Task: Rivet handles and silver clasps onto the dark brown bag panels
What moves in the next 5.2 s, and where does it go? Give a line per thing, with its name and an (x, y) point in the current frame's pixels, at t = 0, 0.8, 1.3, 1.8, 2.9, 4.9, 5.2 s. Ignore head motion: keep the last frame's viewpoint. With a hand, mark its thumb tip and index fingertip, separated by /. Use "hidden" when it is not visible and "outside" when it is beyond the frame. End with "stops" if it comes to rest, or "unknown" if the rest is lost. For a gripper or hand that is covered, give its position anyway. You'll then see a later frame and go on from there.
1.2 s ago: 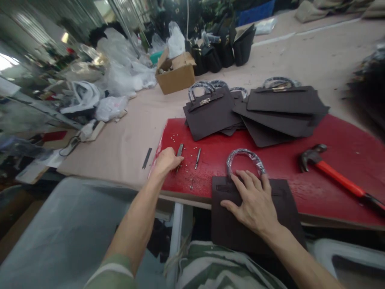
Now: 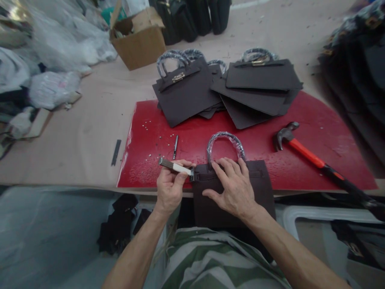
claw hammer with orange handle: (320, 164) (320, 164) (320, 164) (320, 164) (360, 173) hidden (317, 165)
pronged metal punch with pale band: (177, 167) (185, 162) (188, 170) (196, 171) (198, 168) hidden (208, 172)
left hand: (186, 171)/(185, 163) (195, 170)/(196, 164) (196, 175)/(200, 172) (199, 178)/(203, 175) (202, 178)/(206, 174) unknown
right hand: (203, 190)/(212, 163) (203, 190)/(212, 163) (204, 190)/(211, 163) (247, 181)/(250, 163) (346, 170)/(353, 185) unknown

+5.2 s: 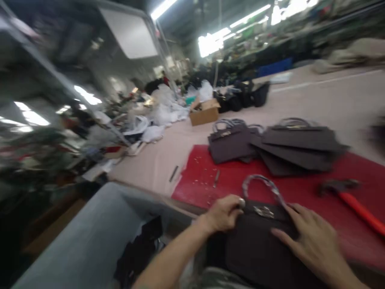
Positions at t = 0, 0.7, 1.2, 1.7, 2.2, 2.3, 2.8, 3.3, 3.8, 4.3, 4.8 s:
dark brown bag panel with handle: (268, 245) (270, 255) (270, 252) (274, 263) (271, 264) (271, 264) (267, 258) (270, 266) (265, 262) (267, 261) (272, 262)
pronged metal punch with pale band: (242, 204) (257, 206) (253, 206) (258, 202) (273, 213) (273, 213) (275, 214) (272, 209) (268, 203) (272, 205) (273, 203)
left hand: (243, 215)/(246, 212) (266, 215)/(269, 213) (265, 215)/(267, 213) (275, 216)/(274, 213) (288, 227)/(288, 225) (287, 227)/(289, 225) (287, 228)/(291, 227) (287, 225)/(290, 223) (283, 220)/(285, 219) (287, 222)/(289, 220) (286, 218)/(289, 217)

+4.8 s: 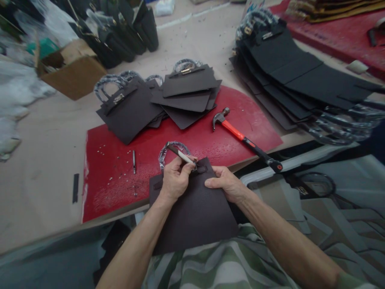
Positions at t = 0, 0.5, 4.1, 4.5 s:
dark brown bag panel with handle: (191, 206) (192, 203) (189, 198) (189, 198)
pronged metal punch with pale band: (182, 155) (187, 156) hidden (84, 187)
right hand: (206, 185)/(199, 175) (206, 182)/(204, 177) (202, 167)/(202, 159) (204, 167)/(204, 157)

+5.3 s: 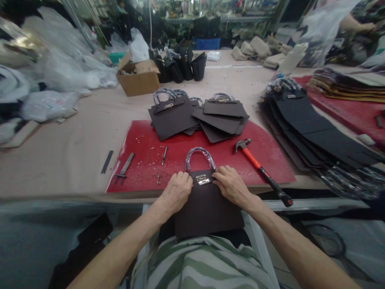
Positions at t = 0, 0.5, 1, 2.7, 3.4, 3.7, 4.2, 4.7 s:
flat black chisel punch: (107, 161) (107, 161) (107, 161) (99, 151) (156, 155) (180, 169) (190, 178) (193, 179)
left hand: (188, 184)/(188, 185) (182, 175)/(182, 178) (185, 172)/(185, 174) (104, 154)/(101, 158) (162, 159)/(157, 156) (187, 172)/(183, 170) (194, 180)/(195, 177) (195, 180)/(198, 177)
right hand: (214, 180)/(213, 179) (216, 176)/(216, 175) (217, 169)/(214, 167) (213, 171)/(214, 165) stops

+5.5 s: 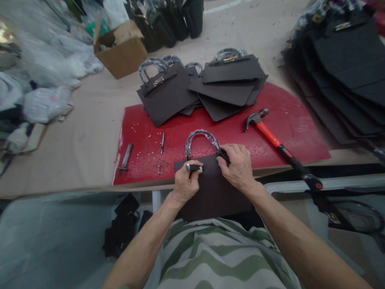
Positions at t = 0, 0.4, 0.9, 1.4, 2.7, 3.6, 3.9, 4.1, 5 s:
claw hammer with orange handle: (279, 144) (279, 144) (279, 144) (282, 147) (282, 159) (259, 172) (266, 177) (265, 170) (234, 154)
flat black chisel punch: (194, 168) (194, 168) (199, 166) (197, 163) (199, 163) (201, 164) (200, 165) (202, 164) (192, 169)
right hand: (219, 157)/(220, 149) (220, 158)/(219, 149) (225, 157)/(223, 149) (277, 150)/(287, 144) (276, 164)/(280, 179) (259, 175)/(270, 188) (263, 181)/(273, 192) (262, 172)/(271, 183) (223, 166)/(233, 161)

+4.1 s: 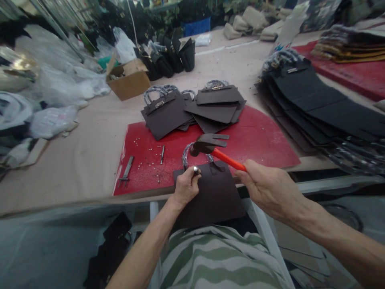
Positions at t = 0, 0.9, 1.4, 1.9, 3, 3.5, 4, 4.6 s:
claw hammer with orange handle: (244, 169) (223, 161) (224, 164) (225, 164) (225, 164) (237, 160) (305, 159) (245, 162)
flat black chisel punch: (197, 170) (189, 175) (185, 175) (190, 175) (198, 172) (201, 170) stops
right hand: (241, 169)/(249, 179) (215, 172)/(223, 168) (213, 176)/(225, 170) (213, 177)/(225, 170) (215, 173)/(224, 169) (231, 161)/(239, 170) (265, 169)/(268, 178) (238, 167)/(245, 175)

